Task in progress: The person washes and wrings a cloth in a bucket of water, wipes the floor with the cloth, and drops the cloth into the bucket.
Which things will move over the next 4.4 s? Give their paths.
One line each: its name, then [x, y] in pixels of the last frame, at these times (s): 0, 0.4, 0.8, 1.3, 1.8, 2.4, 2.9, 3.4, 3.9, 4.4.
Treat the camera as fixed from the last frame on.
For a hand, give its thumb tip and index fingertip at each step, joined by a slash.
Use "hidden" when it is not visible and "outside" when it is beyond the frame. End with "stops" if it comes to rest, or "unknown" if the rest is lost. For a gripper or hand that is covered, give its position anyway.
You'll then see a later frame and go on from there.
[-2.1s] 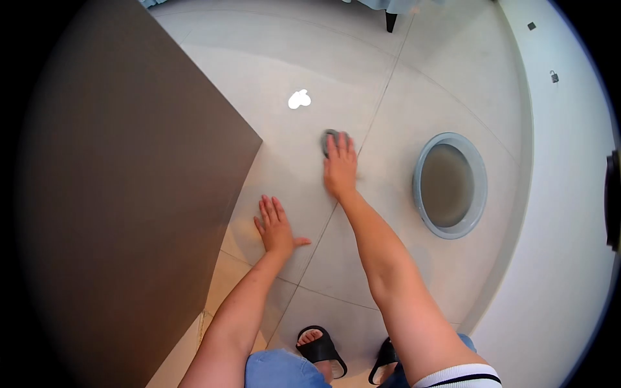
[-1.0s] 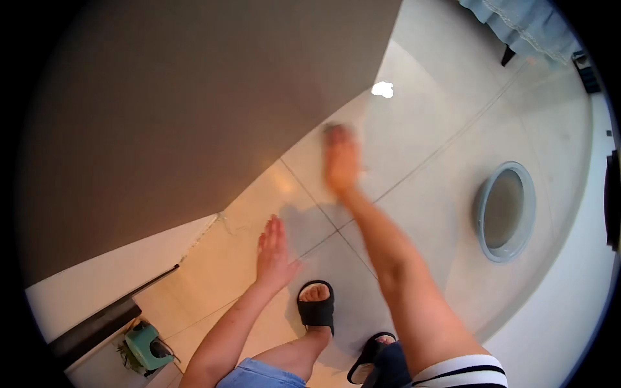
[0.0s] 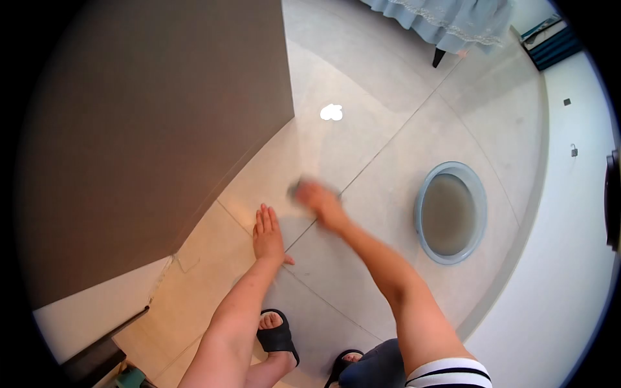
gray cleaning cloth: [301, 189] [372, 166] [375, 166] [370, 87] [333, 113] [379, 190] [398, 229] [335, 240] [382, 275] [370, 302]
left hand: [290, 264]/[267, 210] [292, 263]/[269, 208] [316, 205]/[294, 148] [328, 194]/[297, 138] [327, 194]/[298, 137] [320, 196]/[312, 162] [314, 284]/[324, 261] [295, 292]/[293, 268] [347, 291]/[358, 268] [355, 299]/[372, 278]
right hand: [313, 205]/[298, 195] [376, 190]/[366, 171] [379, 187]/[378, 163] [371, 102]/[373, 82] [343, 126]/[333, 115] [383, 209]/[378, 190] [396, 245]/[392, 232] [340, 254]/[332, 246] [386, 289]/[380, 281] [372, 315]/[369, 308]

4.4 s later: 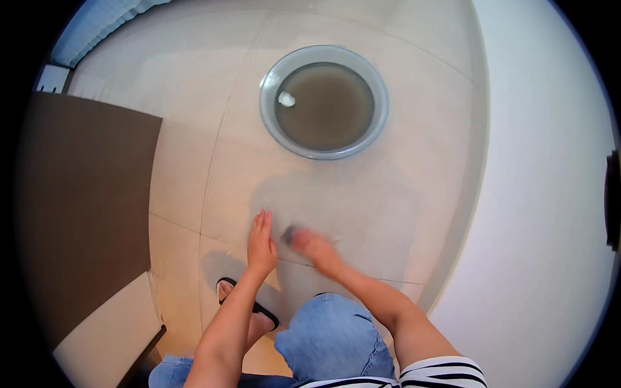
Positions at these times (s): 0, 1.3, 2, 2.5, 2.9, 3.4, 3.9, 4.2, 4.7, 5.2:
gray cleaning cloth: [292, 237] [401, 200] [405, 310] [410, 293] [342, 291] [354, 317] [408, 308] [405, 312] [410, 301] [389, 325]
left hand: [267, 240]/[268, 212] [333, 249]/[354, 203] [350, 275]/[375, 261] [331, 285]/[362, 276] [311, 303]/[333, 277] [327, 321]/[353, 300] [353, 323]/[385, 305] [350, 320]/[383, 302] [348, 319]/[382, 300] [386, 312]/[407, 306]
right hand: [303, 250]/[294, 243] [390, 220]/[392, 200] [400, 323]/[410, 303] [395, 299]/[412, 291] [345, 302]/[342, 291] [349, 324]/[354, 315] [397, 316]/[409, 308] [395, 322]/[406, 312] [399, 313]/[411, 301] [379, 334]/[388, 324]

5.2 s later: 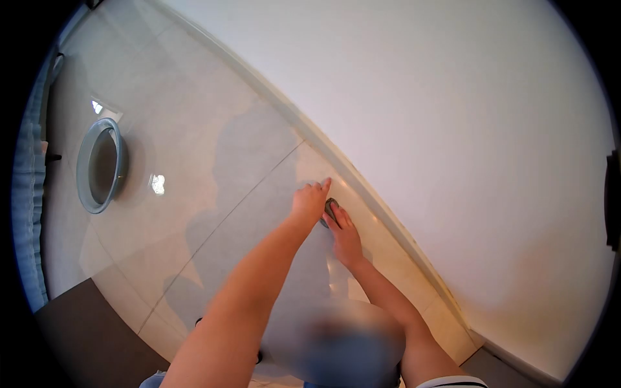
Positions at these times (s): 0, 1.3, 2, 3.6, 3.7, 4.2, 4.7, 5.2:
gray cleaning cloth: [331, 211] [330, 210] [346, 202] [211, 189] [200, 205] [169, 192] [183, 210] [148, 230]
left hand: [318, 206]/[326, 177] [319, 202]/[331, 173] [302, 210]/[323, 189] [206, 316]/[203, 316] [207, 321]/[199, 317] [219, 322]/[177, 311] [221, 323]/[178, 312] [208, 337]/[172, 333]
right hand: [338, 230]/[325, 212] [337, 231]/[324, 210] [350, 225]/[346, 199] [214, 204]/[207, 191] [206, 222]/[197, 211] [184, 203]/[167, 196] [199, 218]/[180, 206] [161, 239]/[143, 232]

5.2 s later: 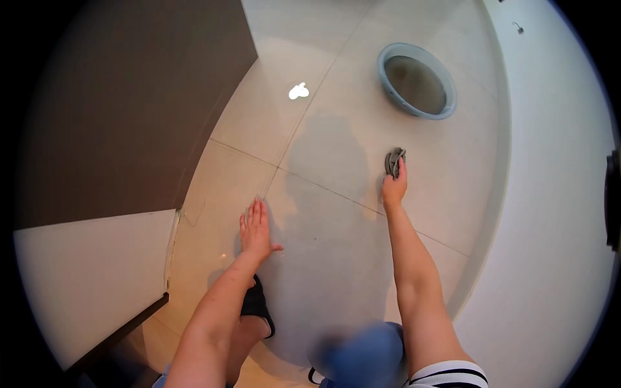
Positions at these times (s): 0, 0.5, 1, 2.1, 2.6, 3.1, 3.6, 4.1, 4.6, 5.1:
gray cleaning cloth: [394, 162] [326, 147] [278, 141] [258, 228] [322, 223] [364, 239] [343, 274] [373, 245] [298, 243] [373, 180]
left hand: [280, 249]/[261, 202] [269, 255]/[244, 211] [237, 260]/[206, 226] [232, 266]/[218, 242] [272, 274]/[262, 246] [292, 281]/[295, 252] [307, 283]/[312, 255] [311, 288]/[317, 260] [272, 306]/[267, 278] [304, 276]/[288, 235]
right hand: [387, 177]/[390, 155] [336, 165]/[323, 147] [291, 154]/[278, 136] [275, 227]/[259, 232] [346, 231]/[327, 224] [381, 251]/[369, 239] [354, 285]/[346, 271] [370, 261]/[372, 244] [308, 258]/[297, 251] [370, 198]/[371, 176]

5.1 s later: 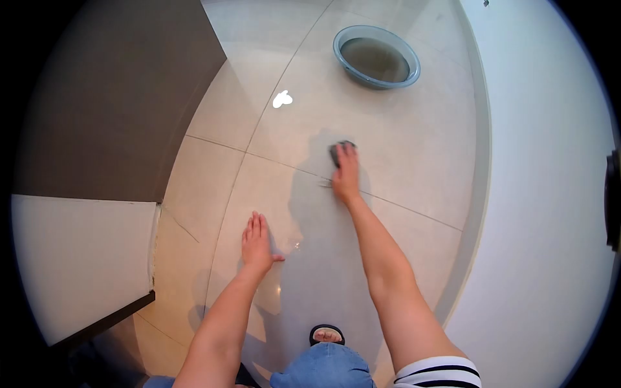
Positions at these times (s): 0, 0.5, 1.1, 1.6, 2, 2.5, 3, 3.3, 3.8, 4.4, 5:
gray cleaning cloth: [342, 153] [375, 220] [389, 249] [337, 294] [403, 343] [318, 333] [387, 327] [393, 364] [381, 364] [342, 364] [380, 386]
left hand: [281, 260]/[260, 216] [280, 259]/[259, 214] [264, 288]/[265, 252] [286, 287]/[300, 268] [316, 324]/[337, 307] [302, 322]/[328, 309] [343, 341]/[371, 313] [342, 340]/[372, 313] [324, 341]/[362, 325] [321, 359]/[359, 353] [316, 375]/[355, 369]
right hand: [342, 172]/[339, 148] [374, 239]/[370, 223] [366, 261]/[376, 241] [340, 309]/[337, 291] [402, 350]/[407, 332] [327, 341]/[330, 329] [385, 339]/[391, 328] [378, 365]/[392, 359] [363, 361]/[375, 356] [322, 372]/[342, 364] outside/[380, 385]

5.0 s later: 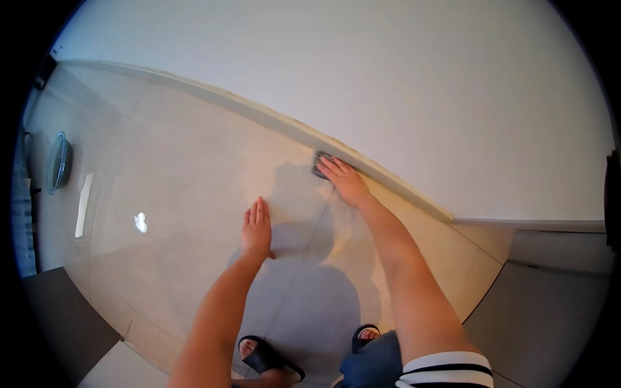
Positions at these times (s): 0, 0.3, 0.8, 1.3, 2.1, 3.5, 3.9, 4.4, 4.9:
gray cleaning cloth: [324, 165] [314, 264] [378, 235] [394, 250] [370, 214] [168, 263] [147, 231] [127, 248] [119, 296]
left hand: [270, 257]/[263, 203] [277, 256]/[268, 203] [355, 270]/[364, 225] [353, 270]/[363, 225] [289, 299]/[291, 261] [185, 318]/[147, 308] [184, 317]/[146, 307] [187, 340]/[157, 344] [190, 341]/[161, 343]
right hand: [335, 180]/[320, 165] [333, 267]/[319, 257] [386, 247]/[380, 232] [404, 263]/[402, 247] [366, 233]/[366, 217] [184, 265]/[168, 263] [161, 242]/[144, 234] [137, 256]/[125, 253] [131, 300]/[125, 304]

